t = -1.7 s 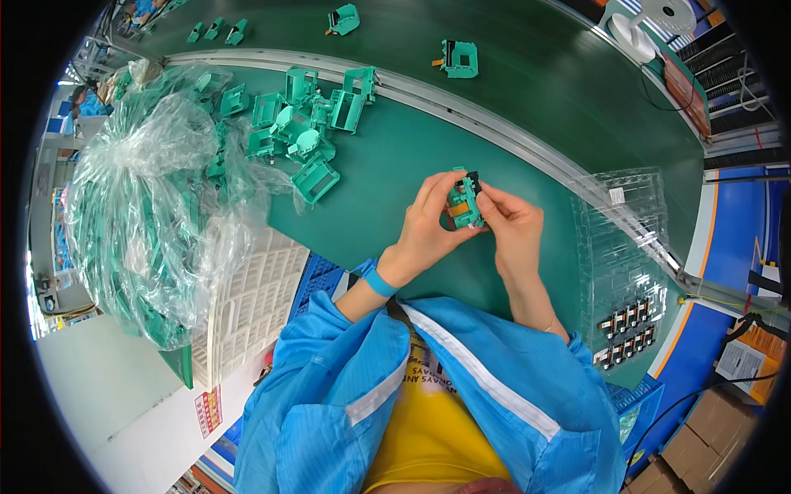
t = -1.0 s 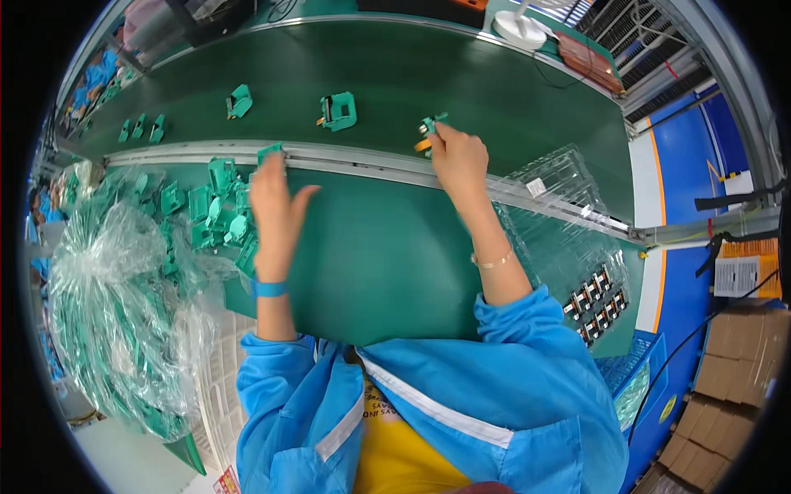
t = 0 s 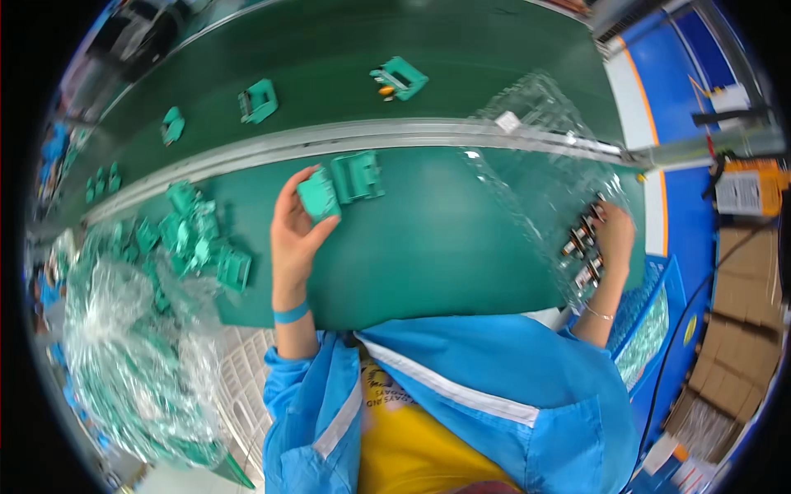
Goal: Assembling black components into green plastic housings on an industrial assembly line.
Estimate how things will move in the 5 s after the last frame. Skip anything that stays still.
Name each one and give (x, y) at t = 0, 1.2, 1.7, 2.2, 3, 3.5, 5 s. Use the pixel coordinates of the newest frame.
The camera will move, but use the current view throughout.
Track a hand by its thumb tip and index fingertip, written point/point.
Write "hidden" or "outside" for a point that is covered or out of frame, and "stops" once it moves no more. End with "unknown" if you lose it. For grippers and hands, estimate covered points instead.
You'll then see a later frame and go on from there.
green plastic housing: (318, 195) (356, 261) (343, 242) (352, 243) (366, 250) (339, 198) (367, 98)
black component with orange ribbon: (598, 211) (358, 200) (369, 202) (368, 208) (361, 238) (334, 184) (353, 102)
left hand: (335, 221)/(308, 170) (375, 274)/(336, 214) (369, 267)/(318, 210) (375, 266)/(332, 215) (384, 265)/(350, 216) (351, 236)/(306, 190) (358, 221)/(326, 176)
right hand: (597, 220)/(600, 208) (364, 223)/(358, 195) (379, 218)/(371, 201) (377, 221)/(368, 206) (378, 242)/(369, 234) (348, 188)/(341, 178) (606, 194)/(609, 184)

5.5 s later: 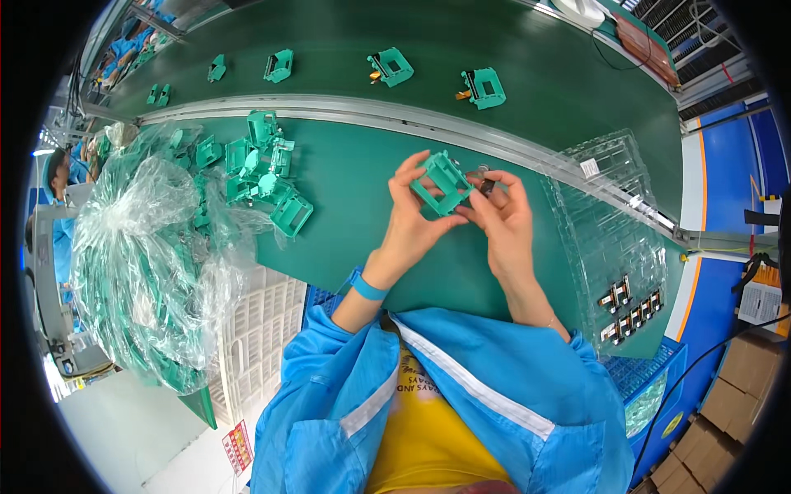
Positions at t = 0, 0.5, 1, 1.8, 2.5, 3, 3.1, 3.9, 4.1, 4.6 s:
green plastic housing: (441, 183) (441, 221) (423, 199) (439, 201) (445, 205) (549, 88) (545, 89) (504, 77) stops
green plastic housing: (292, 215) (292, 215) (292, 215) (292, 215) (292, 215) (292, 215) (292, 215) (342, 179) (375, 173) (409, 200)
black component with orange ribbon: (486, 185) (474, 168) (466, 176) (452, 183) (440, 200) (540, 86) (533, 90) (491, 77) stops
black component with orange ribbon: hidden hidden hidden hidden hidden hidden hidden (624, 264) (642, 262) (470, 173)
left hand: (466, 224)/(428, 169) (451, 236)/(440, 176) (448, 234)/(416, 170) (452, 231)/(429, 171) (447, 223)/(440, 177) (332, 209)/(314, 180) (311, 212)/(293, 188) (341, 171)/(327, 144) (374, 189)/(357, 145) (424, 231)/(396, 170)
right hand: (477, 196)/(486, 176) (469, 196)/(464, 188) (470, 194)/(467, 176) (453, 202)/(451, 184) (447, 207)/(441, 201) (529, 104)/(532, 104) (534, 103)/(535, 102) (628, 273)/(633, 264) (641, 265)/(647, 256) (476, 196)/(474, 176)

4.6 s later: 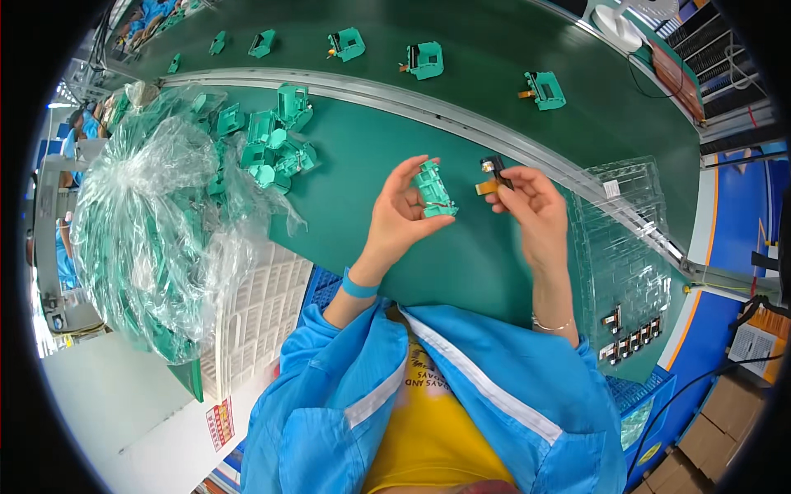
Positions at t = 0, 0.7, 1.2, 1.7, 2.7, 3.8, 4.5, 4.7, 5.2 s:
green plastic housing: (434, 190) (451, 190) (486, 230) (571, 123) (539, 94) stops
green plastic housing: (297, 159) (297, 159) (297, 159) (297, 159) (407, 170) (474, 197) (479, 203) (476, 208) (479, 187)
green plastic housing: (276, 140) (276, 140) (276, 140) (276, 140) (407, 126) (407, 149) stops
green plastic housing: (268, 177) (268, 177) (268, 177) (268, 177) (366, 146) (366, 163) stops
black component with orange ribbon: (493, 173) (465, 178) (485, 221) (565, 117) (526, 91) stops
black component with orange ribbon: hidden hidden hidden hidden hidden (521, 179) (488, 189) (483, 193) (472, 183)
left hand: (449, 223)/(428, 158) (466, 219)/(447, 161) (483, 265)/(471, 203) (363, 184)/(349, 151) (402, 178)/(441, 154) (488, 229)/(468, 155) (489, 226)/(481, 168) (482, 229)/(480, 173) (488, 208)/(499, 153)
right hand: (504, 194)/(504, 175) (474, 193)/(473, 173) (484, 240)/(479, 208) (563, 134)/(571, 102) (641, 294)/(648, 285) (546, 188)/(546, 175) (504, 199)/(502, 186) (496, 207)/(494, 195) (504, 182)/(499, 171)

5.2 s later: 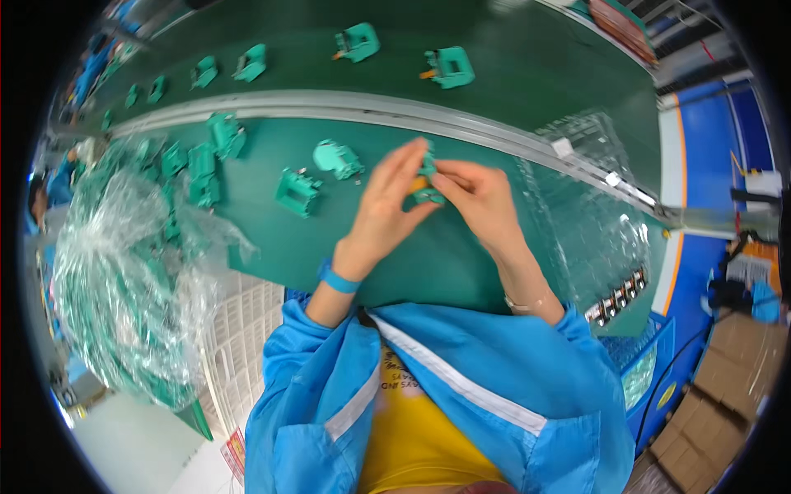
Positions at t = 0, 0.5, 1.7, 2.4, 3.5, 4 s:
green plastic housing: (426, 180) (510, 59) (465, 58) stops
green plastic housing: (337, 159) (357, 147) (410, 177) (422, 177) (437, 199) (443, 209)
black component with orange ribbon: (421, 177) (491, 58) (452, 60) stops
black component with orange ribbon: hidden hidden (637, 254) (652, 273) (453, 179) (453, 195)
left hand: (430, 204)/(426, 147) (376, 171)/(374, 113) (413, 202)/(428, 151) (433, 206)/(418, 147) (447, 223)/(426, 170) (444, 233)/(440, 180)
right hand: (440, 175)/(434, 164) (528, 70)/(524, 72) (650, 262)/(651, 254) (651, 273)/(654, 267) (459, 197)/(456, 174) (458, 209)/(444, 194)

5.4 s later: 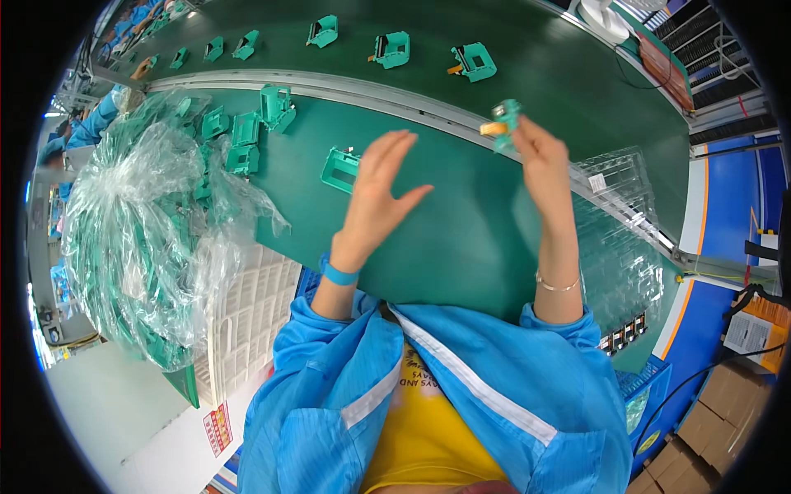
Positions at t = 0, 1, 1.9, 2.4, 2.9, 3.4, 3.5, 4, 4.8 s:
green plastic housing: (506, 126) (504, 83) stops
green plastic housing: (341, 170) (388, 162) (457, 201) (455, 202) (462, 205) (461, 188) (467, 174) (563, 109) (523, 79)
green plastic housing: (277, 107) (277, 107) (277, 107) (277, 107) (277, 107) (277, 107) (277, 107) (284, 109) (346, 116)
black component with orange ribbon: (499, 116) (494, 79) (494, 79) (494, 79) (494, 79) (494, 79) (494, 79) hidden hidden
black component with orange ribbon: hidden (646, 290) (477, 185) (470, 186) (472, 193) (455, 181) (461, 165) (552, 106) (510, 75)
left hand: (422, 190)/(410, 137) (387, 132)/(411, 135) (467, 234)/(453, 159) (476, 235)/(458, 168) (477, 235)/(470, 177) (476, 223)/(465, 154) (469, 212)/(457, 140) (290, 108)/(260, 87) (342, 112)/(340, 86)
right hand: (512, 136)/(508, 124) (651, 299)/(657, 286) (496, 201)/(495, 176) (483, 200)/(483, 178) (482, 207)/(481, 195) (471, 185)/(463, 178) (478, 167)/(473, 158) (552, 119)/(555, 120) (637, 310)/(643, 300)

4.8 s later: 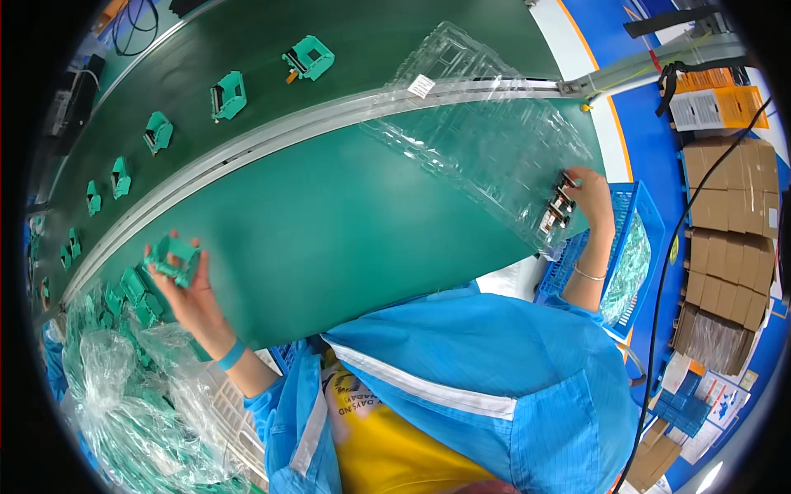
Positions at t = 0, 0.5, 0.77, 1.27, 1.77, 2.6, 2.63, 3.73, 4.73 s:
green plastic housing: (174, 261) (257, 251) (274, 261) (278, 258) (283, 270) (314, 59) (312, 59) (250, 103) (250, 103)
green plastic housing: hidden (160, 283) (160, 283) (160, 283) (160, 283) (160, 283) (159, 276) (201, 289) (269, 264)
black component with orange ribbon: (569, 180) (435, 178) (262, 240) (240, 265) (247, 290) (287, 68) (285, 67) (230, 117) (230, 117)
black component with orange ribbon: hidden hidden hidden hidden hidden hidden hidden (575, 183) (275, 227)
left hand: (159, 277)/(150, 247) (287, 273)/(233, 220) (309, 275)/(252, 232) (319, 264)/(262, 226) (324, 268)/(273, 235) (173, 276)/(148, 276) (169, 279)/(147, 279) (186, 298)/(189, 256) (309, 270)/(254, 237)
right hand: (573, 194)/(572, 180) (467, 178)/(460, 145) (321, 215)/(306, 194) (296, 245)/(283, 219) (304, 253)/(290, 249) (324, 88)/(325, 75) (316, 99)/(313, 84) (569, 194)/(573, 178) (282, 239)/(273, 204)

